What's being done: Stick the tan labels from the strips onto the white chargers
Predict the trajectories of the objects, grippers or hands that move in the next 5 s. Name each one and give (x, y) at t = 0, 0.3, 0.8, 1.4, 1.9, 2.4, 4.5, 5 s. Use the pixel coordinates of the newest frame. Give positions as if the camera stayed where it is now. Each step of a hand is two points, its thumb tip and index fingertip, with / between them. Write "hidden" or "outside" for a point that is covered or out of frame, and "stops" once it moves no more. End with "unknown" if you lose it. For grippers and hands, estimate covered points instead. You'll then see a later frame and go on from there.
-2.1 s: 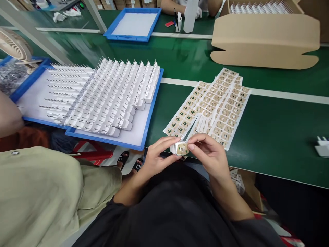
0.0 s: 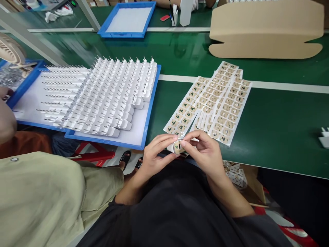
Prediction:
white charger: (175, 147) (175, 146) (175, 144) (176, 145) (178, 146) (178, 145) (298, 143) (318, 143)
left hand: (179, 153)/(179, 138) (179, 153)/(178, 139) (177, 151)/(175, 139) (180, 152)/(172, 140) (184, 152)/(179, 150) (183, 152)/(179, 151) (129, 126)/(119, 118) unknown
right hand: (181, 142)/(184, 142) (181, 141)/(183, 142) (176, 148)/(176, 138) (180, 148)/(176, 137) (181, 145)/(180, 143) (183, 145)/(181, 144) (297, 147)/(299, 142) (315, 145)/(326, 145)

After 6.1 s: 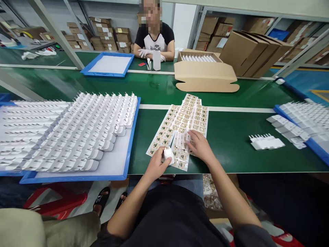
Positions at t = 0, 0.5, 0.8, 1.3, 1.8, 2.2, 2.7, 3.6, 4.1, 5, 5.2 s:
white charger: (168, 155) (166, 155) (159, 154) (143, 156) (136, 162) (143, 159) (152, 147) (152, 143) stops
tan label: hidden hidden hidden hidden hidden hidden hidden hidden (162, 151) (163, 152) (170, 153)
strip of tan labels: (182, 144) (182, 144) (181, 143) (195, 161) (194, 152) (195, 152) (195, 153) (196, 153) (196, 153) (195, 154) (198, 154)
left hand: (169, 157)/(168, 152) (168, 157)/(167, 152) (159, 153)/(158, 148) (142, 156)/(142, 151) (144, 158)/(139, 155) (151, 157)/(148, 153) (153, 148)/(155, 144) (158, 145)/(155, 141) stops
right hand: (187, 141)/(186, 133) (180, 136)/(177, 136) (180, 134)/(177, 134) (218, 149)/(219, 146) (179, 144)/(177, 140) (164, 149)/(165, 147) (161, 149)/(158, 145) (160, 150)/(157, 151) (162, 152)/(159, 152) (167, 157)/(166, 158) (176, 152)/(176, 153)

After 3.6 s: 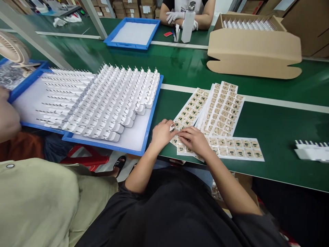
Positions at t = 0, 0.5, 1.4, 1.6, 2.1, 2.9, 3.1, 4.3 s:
white charger: (171, 128) (172, 128) (172, 127) (172, 128) (180, 137) (182, 150) (185, 153) (186, 155)
tan label: hidden (181, 138) (182, 139) (191, 142) (193, 144) (199, 151) (199, 159) (192, 157)
left hand: (176, 131)/(174, 126) (176, 132)/(174, 126) (177, 133)/(174, 125) (177, 131)/(175, 125) (174, 125)/(179, 129) (190, 158)/(185, 144) (187, 164)/(184, 147) (186, 165)/(189, 149)
right hand: (179, 136)/(176, 136) (180, 139)/(176, 138) (186, 145)/(185, 145) (198, 142)/(197, 143) (188, 157)/(188, 158) (205, 148)/(205, 150) (205, 152)/(206, 151) (200, 153)/(203, 150)

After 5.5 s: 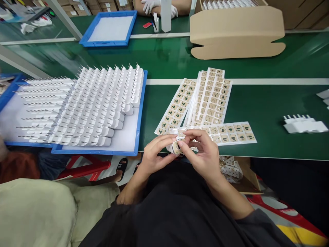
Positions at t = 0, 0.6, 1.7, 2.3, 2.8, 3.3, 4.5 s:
white charger: (174, 147) (179, 142) (182, 145) (183, 143) (183, 132) (203, 138) (289, 128)
tan label: (177, 147) (183, 144) (181, 150) (180, 144) hidden hidden hidden
left hand: (176, 153)/(177, 140) (180, 151)/(177, 142) (183, 152)/(179, 151) (182, 151)/(175, 140) (181, 140)/(176, 129) (190, 143)/(197, 134) (171, 139)/(172, 130)
right hand: (180, 142)/(183, 134) (174, 146)/(181, 139) (182, 144)/(182, 143) (185, 145)/(182, 147) (221, 157)/(221, 163) (268, 160)/(278, 158) (279, 132)/(295, 126)

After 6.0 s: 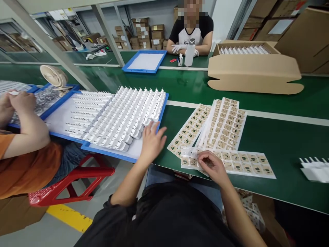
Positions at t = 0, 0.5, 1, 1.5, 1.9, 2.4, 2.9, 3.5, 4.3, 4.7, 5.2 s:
white charger: (148, 123) (139, 122) (172, 152) (193, 157) (194, 163) (191, 165) stops
tan label: (193, 154) (195, 154) (194, 154) (195, 168) (199, 167) (197, 167) (196, 167) (196, 166) (195, 166) (193, 165) (192, 165)
left hand: (164, 136)/(166, 129) (146, 128)/(150, 124) (173, 158)/(169, 144) (197, 168)/(188, 156) (197, 172)/(195, 155) (197, 172)/(193, 161) (196, 171)/(193, 161) (196, 170)/(194, 161) (195, 169)/(193, 160) (194, 169)/(193, 160) (194, 169)/(189, 161)
right hand: (199, 159)/(199, 161) (201, 160)/(201, 162) (200, 159)/(201, 161) (201, 165)/(202, 166) (204, 164)/(206, 164) (202, 165)/(205, 159) (201, 165)/(204, 159) (199, 164)/(202, 158) (199, 163)/(201, 158) (198, 163)/(199, 157) (194, 168)/(195, 160)

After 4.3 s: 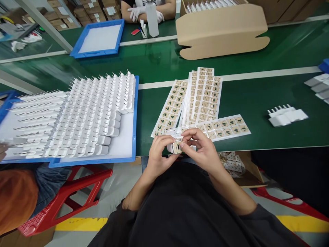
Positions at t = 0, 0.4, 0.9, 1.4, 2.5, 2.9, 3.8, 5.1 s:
white charger: (174, 147) (173, 147) (173, 146) (175, 147) (175, 151) (176, 149) (180, 137) (274, 123)
tan label: (177, 147) (176, 147) (175, 147) (176, 149) (177, 154) (177, 152) hidden hidden
left hand: (179, 149)/(176, 142) (178, 149)/(175, 142) (178, 149)/(171, 144) (180, 149)/(173, 144) (181, 150)/(173, 151) (183, 152)/(174, 148) (183, 142)/(180, 131) (183, 144)/(179, 132)
right hand: (180, 143)/(182, 137) (180, 143)/(180, 137) (177, 149)/(177, 141) (177, 143)/(175, 141) (180, 148)/(176, 148) (182, 145)/(180, 146) (241, 157)/(238, 162) (273, 128)/(289, 125)

